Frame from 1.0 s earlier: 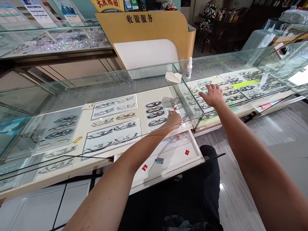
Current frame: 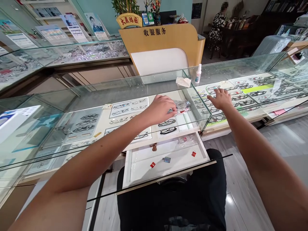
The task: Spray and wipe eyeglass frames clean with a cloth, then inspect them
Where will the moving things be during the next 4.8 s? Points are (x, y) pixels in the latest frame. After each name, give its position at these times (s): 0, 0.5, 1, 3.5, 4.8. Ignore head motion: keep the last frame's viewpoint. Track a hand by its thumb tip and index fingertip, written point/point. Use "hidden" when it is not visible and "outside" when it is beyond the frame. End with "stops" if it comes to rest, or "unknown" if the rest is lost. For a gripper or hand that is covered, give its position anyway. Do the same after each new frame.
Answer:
clear glasses with red tag: (183, 114) (183, 114) (183, 114) (183, 114) (176, 103)
left hand: (176, 112)/(174, 116) (181, 113)/(175, 113) (179, 106)/(175, 107) (186, 128)/(185, 130) (175, 102)/(173, 103)
right hand: (207, 95)/(214, 90) (207, 95)/(214, 90) (208, 95)/(214, 89) (214, 93)/(217, 93) (213, 94)/(218, 92)

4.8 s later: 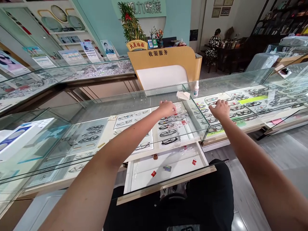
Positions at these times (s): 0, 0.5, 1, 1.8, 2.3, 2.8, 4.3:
clear plastic glasses: hidden hidden hidden hidden hidden (180, 134) (171, 106)
left hand: (177, 113)/(175, 114) (177, 109)/(174, 108) (182, 160)/(177, 163) unknown

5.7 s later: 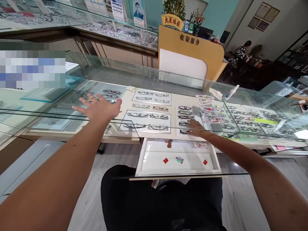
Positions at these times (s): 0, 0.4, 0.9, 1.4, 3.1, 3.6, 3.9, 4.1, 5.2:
black-framed glasses: (187, 132) (186, 128) (184, 139) (184, 118) (189, 116) stops
black glasses with orange tag: (186, 117) hidden hidden hidden hidden hidden hidden hidden (184, 103)
right hand: (189, 132)/(187, 128) (187, 130)/(189, 131) (186, 141)/(186, 140) (190, 118)/(189, 121) unknown

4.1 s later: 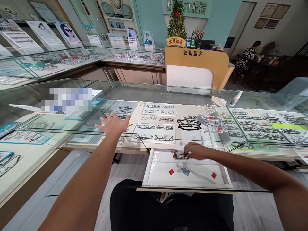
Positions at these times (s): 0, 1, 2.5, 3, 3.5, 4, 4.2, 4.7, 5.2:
black glasses with red tag: hidden hidden hidden hidden hidden (185, 109) (185, 103) (186, 105) (187, 105)

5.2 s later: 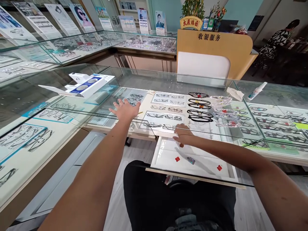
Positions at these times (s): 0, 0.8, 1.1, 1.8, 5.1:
thin dark-rimmed glasses: (172, 126) (171, 124) (171, 131) (169, 112) (172, 113)
brown thin-framed glasses: (175, 110) (175, 110) (175, 110) hidden (173, 143)
right hand: (173, 138)/(175, 136) (171, 126)/(171, 122) (173, 136)/(174, 133) (175, 112)/(175, 115) (182, 148)/(179, 150)

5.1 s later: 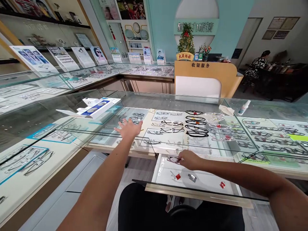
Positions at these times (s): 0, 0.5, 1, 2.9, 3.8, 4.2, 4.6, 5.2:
brown thin-framed glasses: (174, 160) (171, 116) (171, 115) (173, 117) stops
light metal-framed glasses: hidden hidden hidden hidden (171, 140) (172, 163) (171, 134) (170, 109)
right hand: (182, 164)/(180, 167) (178, 118)/(176, 121) (174, 116)/(174, 117) unknown

